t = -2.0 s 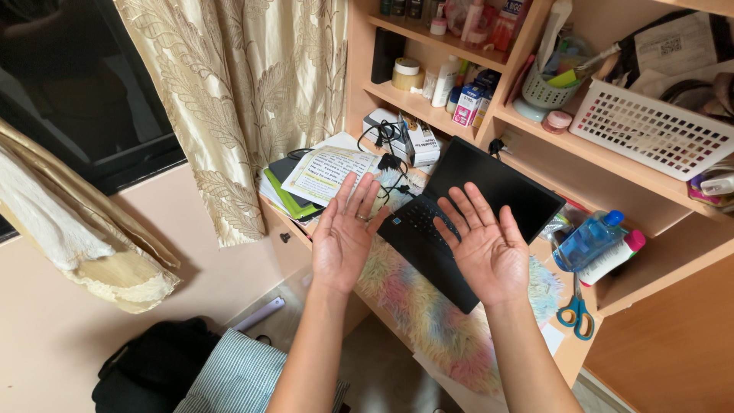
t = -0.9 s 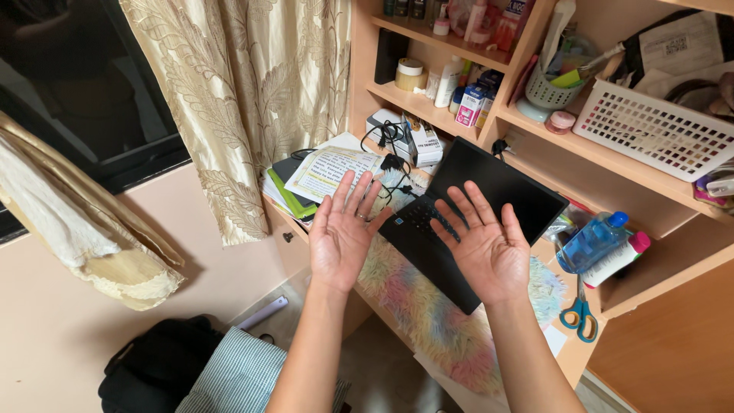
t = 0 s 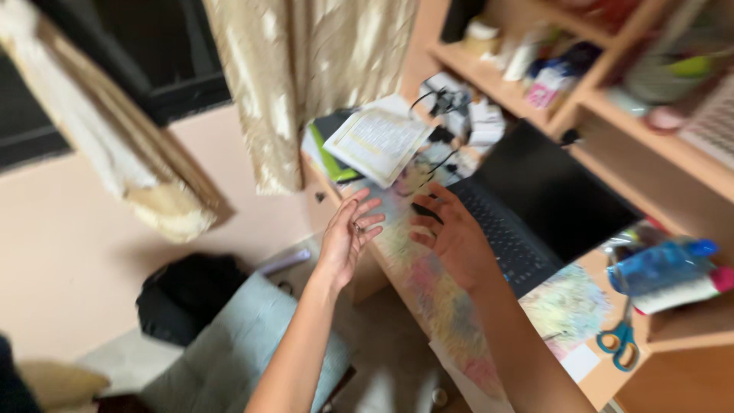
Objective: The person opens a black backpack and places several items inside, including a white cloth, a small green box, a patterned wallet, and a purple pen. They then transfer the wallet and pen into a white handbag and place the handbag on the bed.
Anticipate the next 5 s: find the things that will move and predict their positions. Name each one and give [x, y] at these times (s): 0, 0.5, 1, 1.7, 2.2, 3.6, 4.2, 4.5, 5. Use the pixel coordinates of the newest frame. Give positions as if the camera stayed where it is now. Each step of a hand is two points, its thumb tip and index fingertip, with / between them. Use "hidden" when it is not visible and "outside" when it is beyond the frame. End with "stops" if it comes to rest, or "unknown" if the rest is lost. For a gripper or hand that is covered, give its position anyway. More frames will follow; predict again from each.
black backpack: [189, 296] [189, 296] [189, 296] [195, 296] [168, 292] [290, 344] [276, 404] outside outside
left hand: [352, 201]/[368, 191] [264, 238]/[273, 229] [177, 272]/[187, 266] [221, 296]/[208, 292] [172, 295]/[125, 291] [214, 394]/[196, 369] outside outside outside
right hand: [449, 207]/[432, 187] [322, 219]/[310, 212] [202, 246]/[199, 245] [195, 268]/[204, 247] [186, 278]/[190, 269] [356, 302]/[361, 275] [351, 339]/[343, 310] [320, 318]/[310, 290] outside

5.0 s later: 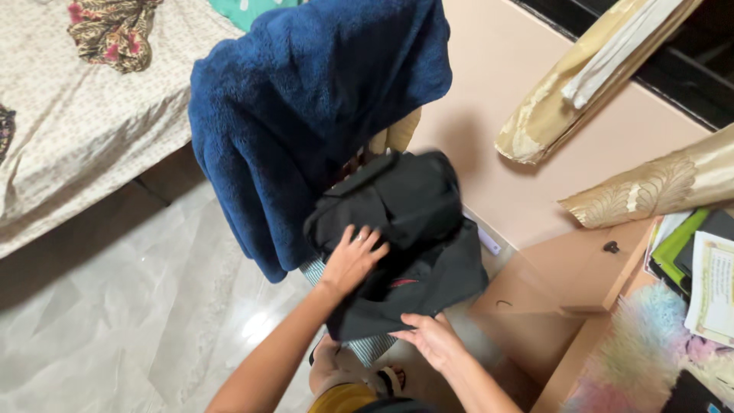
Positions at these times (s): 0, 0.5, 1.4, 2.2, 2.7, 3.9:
black backpack: [399, 243] [425, 241] [410, 218] [415, 217] [424, 226] [420, 246]
pink pen: hidden hidden [404, 262] [419, 268] [430, 272] hidden
left hand: [370, 252]/[382, 225] [376, 238]/[379, 217] [359, 194]/[358, 193] [369, 198]/[367, 194] [374, 209]/[372, 187] [404, 217]/[409, 204]
right hand: [406, 314]/[405, 300] [454, 318]/[494, 289] [400, 271]/[406, 274] [366, 277]/[364, 270] [385, 270]/[387, 267] [505, 301]/[513, 294]

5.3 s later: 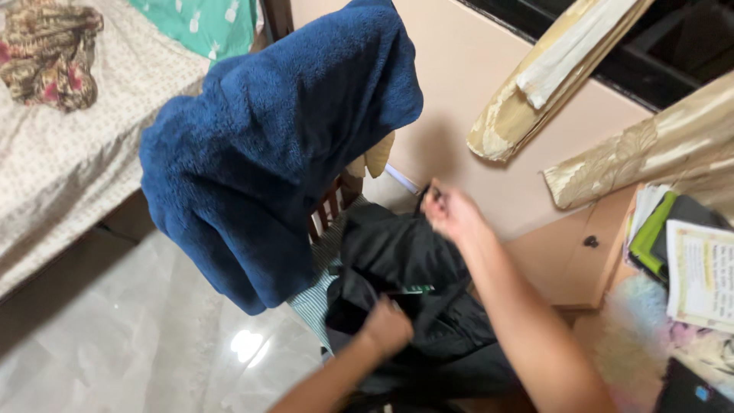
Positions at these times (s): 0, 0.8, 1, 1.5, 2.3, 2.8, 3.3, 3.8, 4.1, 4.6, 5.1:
black backpack: [407, 293] [392, 281] [400, 267] [409, 246] [398, 263] [398, 265] [395, 255] [385, 269] [397, 263] [400, 255] [414, 265]
white and green paper packet: [415, 289] [415, 289] [415, 289] [415, 289] [415, 289] [415, 289] [415, 289] [415, 289] [415, 289] [415, 289] [414, 262]
left hand: [402, 319]/[397, 317] [375, 264]/[377, 269] [383, 252]/[389, 252] [396, 271]/[398, 273] [401, 249]/[410, 249] [409, 249]/[418, 251] [382, 260]/[400, 251] [381, 287]/[378, 291] [365, 303]/[363, 308] [365, 289]/[383, 287] [393, 225]/[405, 214]
right hand: [429, 198]/[430, 204] [408, 242]/[388, 193] [414, 217]/[394, 182] [432, 198]/[416, 160] [445, 226]/[453, 186] [426, 256]/[424, 238] [416, 234]/[420, 220] [455, 203]/[420, 214] [461, 198]/[437, 195] [446, 184]/[425, 184] [404, 247]/[404, 223]

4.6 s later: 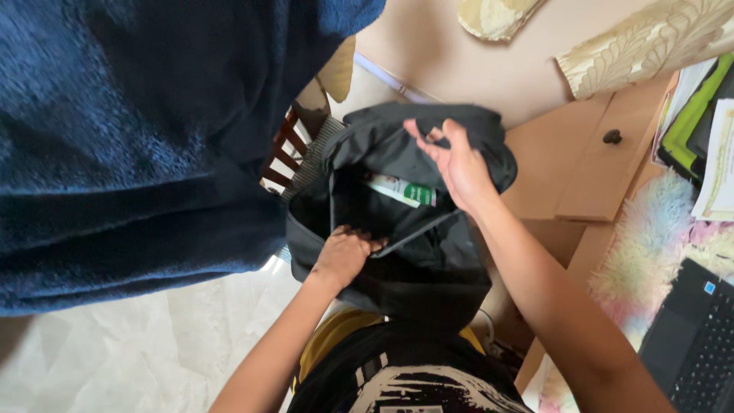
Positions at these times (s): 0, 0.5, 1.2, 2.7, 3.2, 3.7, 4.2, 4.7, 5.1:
black backpack: [399, 212] [416, 214] [411, 181] [399, 201] [381, 201] [396, 198] [391, 186] [400, 194] [409, 197]
white and green paper packet: [401, 189] [411, 183] hidden outside hidden hidden hidden hidden hidden
left hand: [364, 251]/[384, 242] [385, 174]/[398, 156] [369, 150]/[401, 104] [364, 191]/[374, 169] [360, 146]/[381, 136] [371, 160]/[387, 158] [350, 117]/[357, 120] [358, 149]/[358, 140] [355, 163]/[361, 151]
right hand: [450, 118]/[421, 119] [402, 191]/[398, 159] [388, 177]/[393, 165] [393, 216]/[389, 211] [383, 253]/[376, 244] [361, 207]/[371, 225] [346, 179]/[358, 186] [349, 173]/[356, 169] [347, 166]/[346, 154]

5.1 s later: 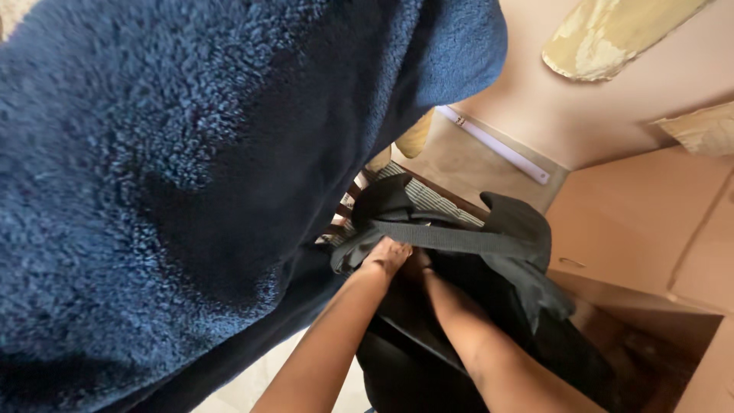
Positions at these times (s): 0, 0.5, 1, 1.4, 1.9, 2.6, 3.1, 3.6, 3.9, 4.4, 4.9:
black backpack: [464, 298] [459, 299] [451, 298] [459, 317] [434, 363] [411, 380] [427, 392] outside outside [469, 404] [472, 407]
left hand: [402, 251]/[408, 236] [403, 243]/[406, 231] [394, 245]/[399, 236] [408, 264]/[412, 253] [366, 324]/[386, 277] [340, 340]/[350, 293] [354, 347]/[366, 305] [397, 375]/[429, 347] [394, 370]/[428, 341] [406, 372]/[431, 331] [403, 371]/[417, 327]
right hand: [392, 251]/[390, 235] [401, 255]/[401, 232] [403, 275]/[406, 257] outside/[459, 374] outside outside outside outside outside outside/[472, 412] outside/[476, 411]

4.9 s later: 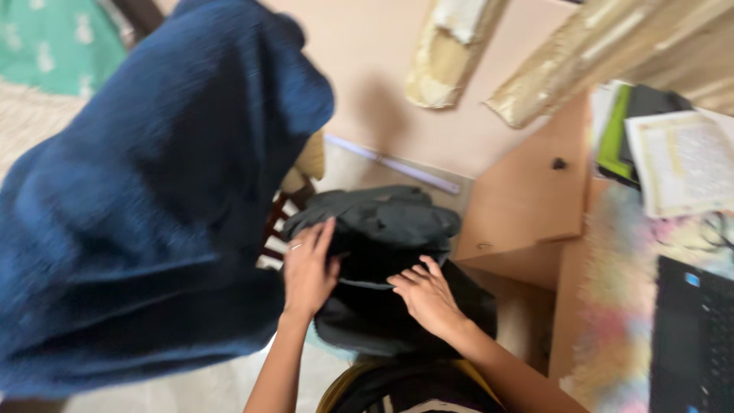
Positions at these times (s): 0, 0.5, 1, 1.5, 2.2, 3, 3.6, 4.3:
black backpack: [384, 273] [384, 292] [413, 250] [386, 249] [366, 248] [377, 246] [372, 239] [325, 234]
left hand: [334, 262]/[329, 221] [352, 245]/[351, 219] [328, 213]/[324, 198] [291, 251]/[284, 240] [276, 257]/[269, 256] [319, 264]/[318, 248] [319, 265]/[316, 256] [312, 279]/[307, 263]
right hand: [399, 290]/[393, 282] [370, 314]/[353, 300] [427, 289]/[415, 275] [425, 277]/[418, 267] [397, 282]/[392, 269] [397, 275]/[392, 273] [397, 274]/[393, 271] [383, 262]/[375, 250]

